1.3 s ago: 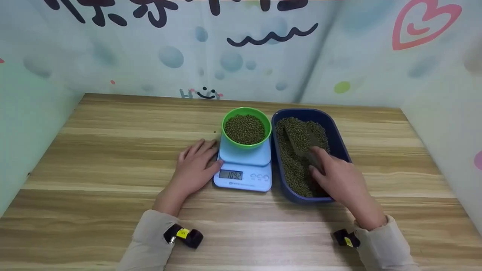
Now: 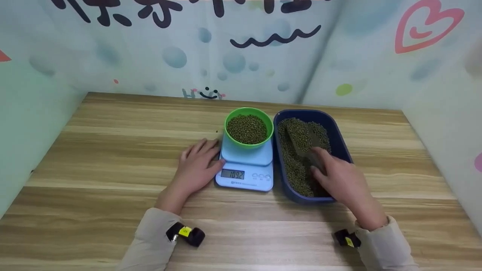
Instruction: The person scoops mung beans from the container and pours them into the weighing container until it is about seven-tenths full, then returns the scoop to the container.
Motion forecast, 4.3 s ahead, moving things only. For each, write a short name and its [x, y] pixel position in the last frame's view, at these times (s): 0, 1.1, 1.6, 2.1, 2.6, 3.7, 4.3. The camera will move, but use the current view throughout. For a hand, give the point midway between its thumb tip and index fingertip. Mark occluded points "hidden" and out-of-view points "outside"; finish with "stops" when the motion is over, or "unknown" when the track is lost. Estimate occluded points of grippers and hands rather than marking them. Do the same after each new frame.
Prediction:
clear plastic scoop: [304, 143] [303, 143] [304, 143] [309, 136] [317, 128] [278, 124] [273, 123]
right hand: [311, 153] [311, 154] [313, 154] [318, 148] [324, 143] [295, 125] [288, 121]

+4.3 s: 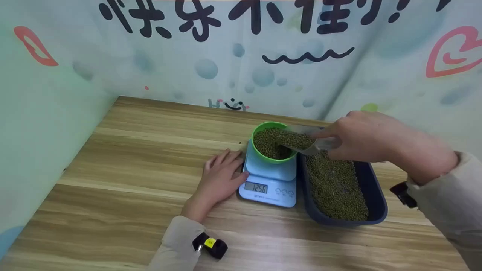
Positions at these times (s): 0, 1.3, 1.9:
clear plastic scoop: [305, 142] [308, 132] [358, 146]
right hand: [320, 140] [321, 136] [363, 155]

